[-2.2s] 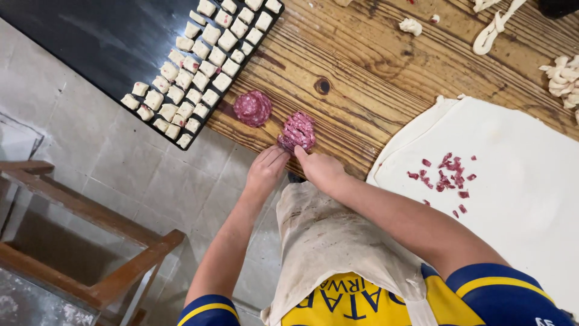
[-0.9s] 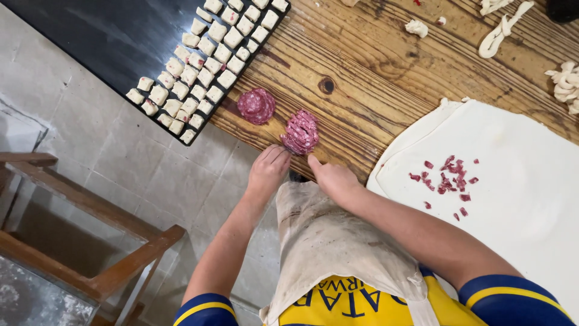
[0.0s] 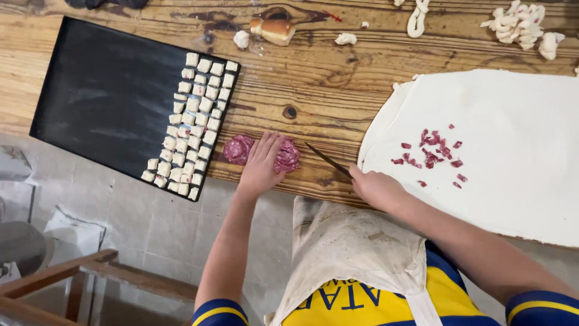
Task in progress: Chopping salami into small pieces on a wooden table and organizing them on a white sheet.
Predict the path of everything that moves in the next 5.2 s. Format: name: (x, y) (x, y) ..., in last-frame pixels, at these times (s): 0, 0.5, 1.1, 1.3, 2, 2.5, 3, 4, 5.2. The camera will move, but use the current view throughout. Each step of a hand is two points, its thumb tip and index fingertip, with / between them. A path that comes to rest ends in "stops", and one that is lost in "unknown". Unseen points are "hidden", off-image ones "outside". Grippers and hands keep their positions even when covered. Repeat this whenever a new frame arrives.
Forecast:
dark-bladed kitchen knife: (335, 164) (324, 167) (314, 172) (312, 172) (304, 171) (292, 161) (287, 147) (301, 146) (289, 151)
left hand: (283, 173)/(281, 137) (283, 167)/(287, 138) (288, 165)/(282, 135) (290, 174)/(279, 135) (288, 172)/(281, 140) (290, 154)/(282, 139) (288, 155)/(282, 148) (282, 150)/(279, 154) (289, 157)/(287, 159)
right hand: (356, 185)/(351, 175) (332, 189)/(340, 188) (313, 193)/(322, 196) (311, 193)/(320, 196) (299, 193)/(308, 194) (293, 183)/(302, 180) (291, 168)/(295, 157) (306, 166)/(315, 162) (306, 161)/(307, 154)

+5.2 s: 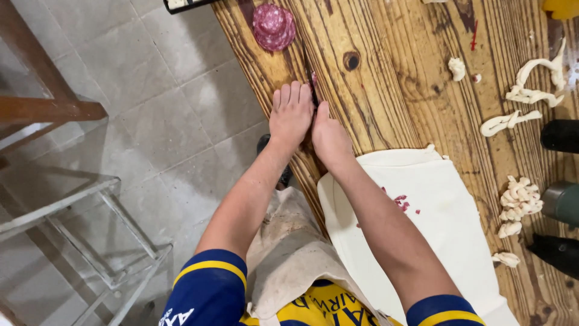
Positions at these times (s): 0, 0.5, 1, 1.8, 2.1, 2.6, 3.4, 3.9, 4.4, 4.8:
dark-bladed kitchen knife: (314, 91) (319, 99) (314, 101) (314, 94) (313, 101) (311, 103) (304, 103) (306, 113) (306, 114) (315, 117)
pile of cut salami: (313, 85) (312, 102) (313, 92) (314, 93) (311, 94) (315, 90) (312, 86) (312, 92) (312, 93) (311, 101)
left hand: (308, 97)/(304, 95) (306, 98)/(299, 91) (307, 100)/(303, 96) (307, 100)/(302, 96) (303, 101)/(296, 96) (305, 99)/(297, 98) (299, 102)/(298, 98) (297, 101)/(295, 96) stops
right hand: (316, 118)/(322, 113) (320, 133)/(330, 130) (318, 128)/(325, 122) (320, 123)/(328, 113) (314, 132)/(324, 126) (313, 133)/(322, 127) (313, 131)/(314, 114) (316, 142)/(316, 135) (308, 138)/(315, 131) (317, 148)/(326, 141)

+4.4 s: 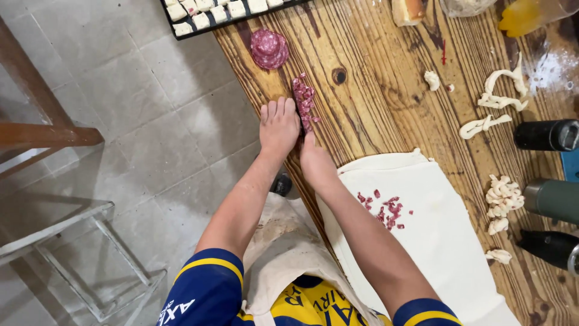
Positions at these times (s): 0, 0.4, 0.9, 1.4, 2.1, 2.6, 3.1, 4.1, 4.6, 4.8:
dark-bladed kitchen knife: (300, 122) (309, 124) (297, 122) (296, 120) (294, 114) (299, 120) (291, 117) (299, 127) (293, 116) (289, 117)
left hand: (293, 112)/(290, 110) (294, 112)/(289, 109) (290, 112)/(287, 111) (291, 113)/(290, 110) (289, 114)/(288, 110) (287, 111)/(283, 110) (287, 114)/(285, 111) (287, 113)/(280, 111) (282, 110)/(277, 111) (282, 111)/(279, 111)
right hand: (303, 145)/(309, 138) (312, 152)/(320, 146) (302, 147)/(308, 135) (299, 144)/(304, 134) (299, 137)/(303, 124) (302, 149)/(311, 137) (298, 142)/(302, 130) (312, 159)/(313, 154) (297, 143)/(304, 136) (295, 145)/(299, 142)

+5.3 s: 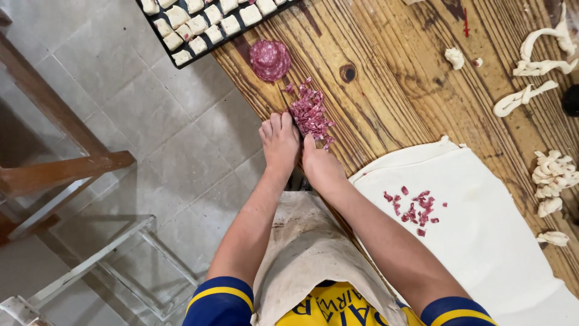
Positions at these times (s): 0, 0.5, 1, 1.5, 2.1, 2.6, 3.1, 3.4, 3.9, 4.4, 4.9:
left hand: (290, 125)/(288, 124) (290, 125)/(286, 124) (290, 127)/(287, 125) (292, 129)/(286, 126) (289, 128)/(285, 128) (289, 132)/(285, 128) (290, 133)/(285, 127) (290, 134)/(286, 128) (289, 133)/(284, 129) (293, 141)/(288, 136) (288, 137)/(288, 135)
right hand: (308, 151)/(310, 142) (312, 152)/(309, 143) (312, 156)/(307, 141) (312, 154)/(318, 142) (305, 159)/(311, 156) (308, 159)/(307, 148) (311, 159)/(310, 150) (304, 158)/(303, 151) (308, 150)/(306, 144) (308, 161)/(313, 161) (307, 154)/(301, 147)

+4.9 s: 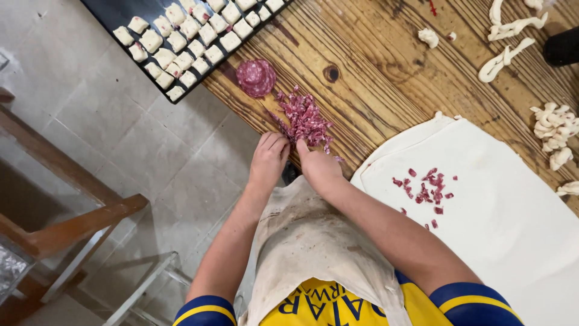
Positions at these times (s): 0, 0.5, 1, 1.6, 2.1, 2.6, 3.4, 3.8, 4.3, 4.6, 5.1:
dark-bladed kitchen knife: (289, 137) (294, 140) (298, 140) (297, 145) (323, 135) (297, 136) (287, 132) (302, 144) (314, 155) (352, 148) (359, 152)
left hand: (289, 145)/(288, 143) (290, 145)/(290, 142) (287, 151)/(284, 149) (283, 145)/(283, 144) (272, 117)/(265, 113) (276, 129)/(275, 127) (272, 131)/(270, 130) (273, 130)/(270, 129) (269, 124)/(268, 122) (291, 123)/(287, 109) (332, 141)/(326, 125)
right hand: (310, 156)/(303, 152) (319, 163)/(313, 163) (316, 155)/(315, 156) (319, 162)/(314, 162) (335, 162)/(343, 162) (315, 163)/(311, 163) (310, 154)/(304, 156) (324, 169)/(323, 170) (335, 182)/(336, 180) (356, 176)/(365, 174) (360, 180)/(367, 176)

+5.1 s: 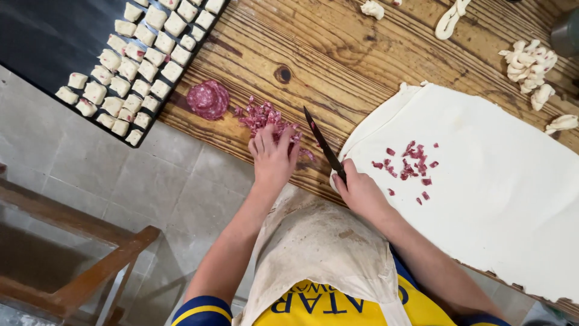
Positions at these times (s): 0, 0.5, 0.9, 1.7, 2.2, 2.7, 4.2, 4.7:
dark-bladed kitchen knife: (327, 150) (336, 145) (339, 149) (336, 156) (325, 162) (317, 162) (357, 177) (368, 168)
left hand: (300, 144)/(289, 130) (315, 144)/(311, 141) (315, 152)/(308, 139) (304, 163)/(306, 158) (304, 158)/(300, 162) (305, 153)/(302, 157) (316, 170)/(333, 156) (301, 145)/(317, 126)
right hand: (334, 178)/(342, 171) (341, 173)/(349, 169) (348, 178)/(355, 177) (345, 184)/(352, 180) (336, 190)/(344, 187) (329, 187)/(332, 182) (359, 196)/(364, 201) (372, 185)/(376, 182)

